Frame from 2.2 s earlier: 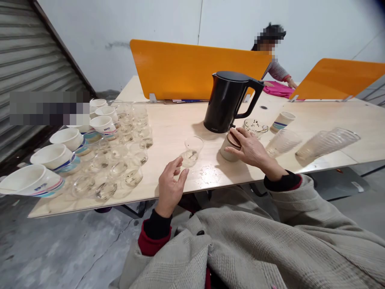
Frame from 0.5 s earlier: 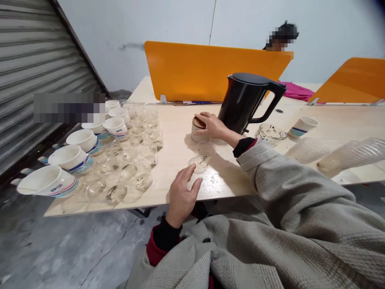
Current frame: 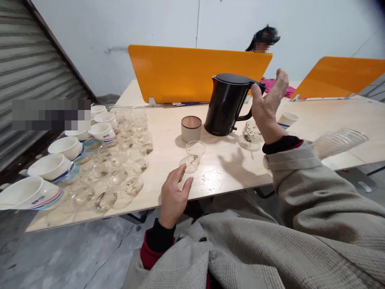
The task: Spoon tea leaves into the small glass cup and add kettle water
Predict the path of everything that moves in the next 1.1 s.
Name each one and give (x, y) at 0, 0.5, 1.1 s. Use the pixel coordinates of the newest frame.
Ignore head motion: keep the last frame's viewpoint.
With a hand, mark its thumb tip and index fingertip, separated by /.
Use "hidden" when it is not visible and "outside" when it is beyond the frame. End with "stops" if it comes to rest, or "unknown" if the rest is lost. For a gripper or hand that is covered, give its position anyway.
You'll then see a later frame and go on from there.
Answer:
black electric kettle: (227, 104) (233, 112) (243, 126)

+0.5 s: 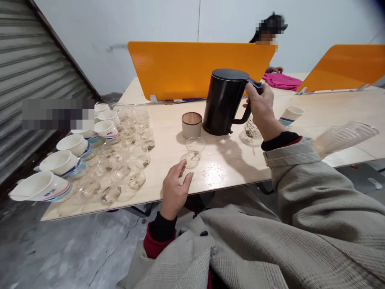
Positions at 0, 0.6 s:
black electric kettle: (234, 107) (242, 121)

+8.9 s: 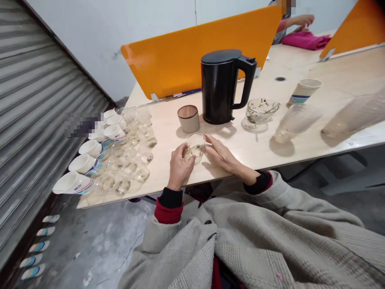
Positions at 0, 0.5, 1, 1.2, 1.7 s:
right hand: (204, 147)/(201, 133) (209, 152)/(210, 139) stops

